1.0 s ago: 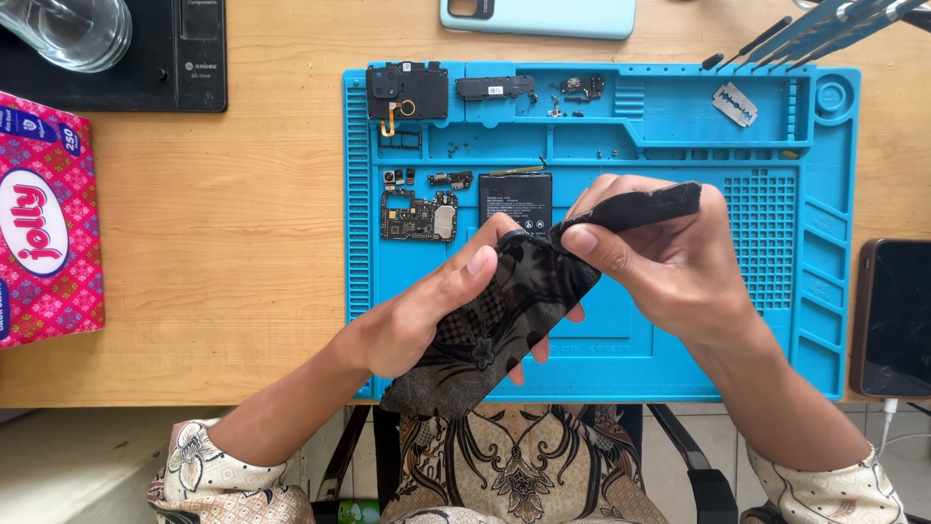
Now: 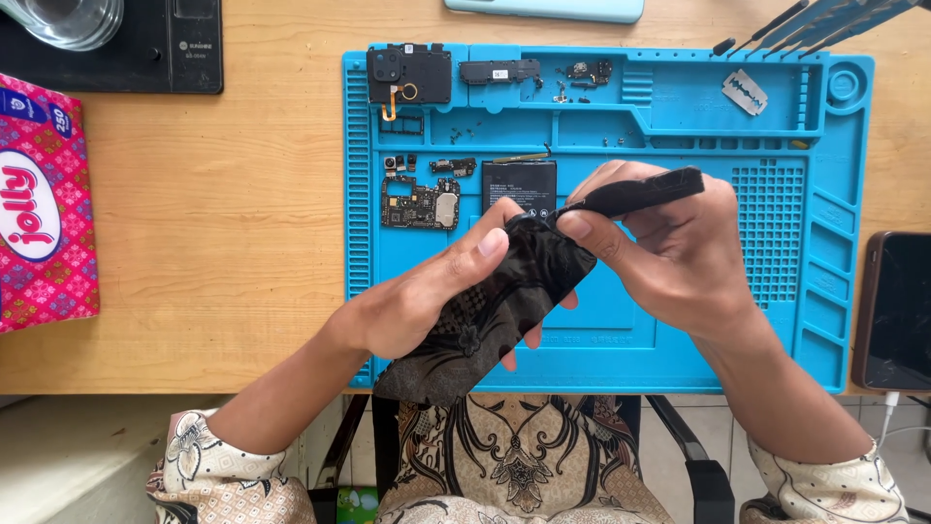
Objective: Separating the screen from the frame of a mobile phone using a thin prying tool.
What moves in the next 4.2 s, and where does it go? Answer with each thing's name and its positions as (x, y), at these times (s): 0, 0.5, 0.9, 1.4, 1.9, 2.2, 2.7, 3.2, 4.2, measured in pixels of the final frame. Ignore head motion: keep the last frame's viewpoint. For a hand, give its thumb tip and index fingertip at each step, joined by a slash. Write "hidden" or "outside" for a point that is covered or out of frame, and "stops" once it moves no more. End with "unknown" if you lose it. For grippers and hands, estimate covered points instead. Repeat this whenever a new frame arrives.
black phone with cracked screen: (487, 311) (489, 307) (493, 305) (497, 305) (496, 307) (490, 308) (489, 314) (487, 310) (505, 299)
thin black prying tool: (634, 194) (631, 186) (629, 192) (623, 192) (617, 183) (615, 186) (614, 184) (612, 183) (612, 193)
left hand: (505, 235)/(564, 259) (504, 239)/(534, 266) (513, 235)/(543, 262) (508, 231)/(540, 255) (510, 231)/(542, 261) (510, 233)/(537, 267) (514, 237)/(552, 281) (516, 232)/(547, 274) (512, 224)/(533, 251)

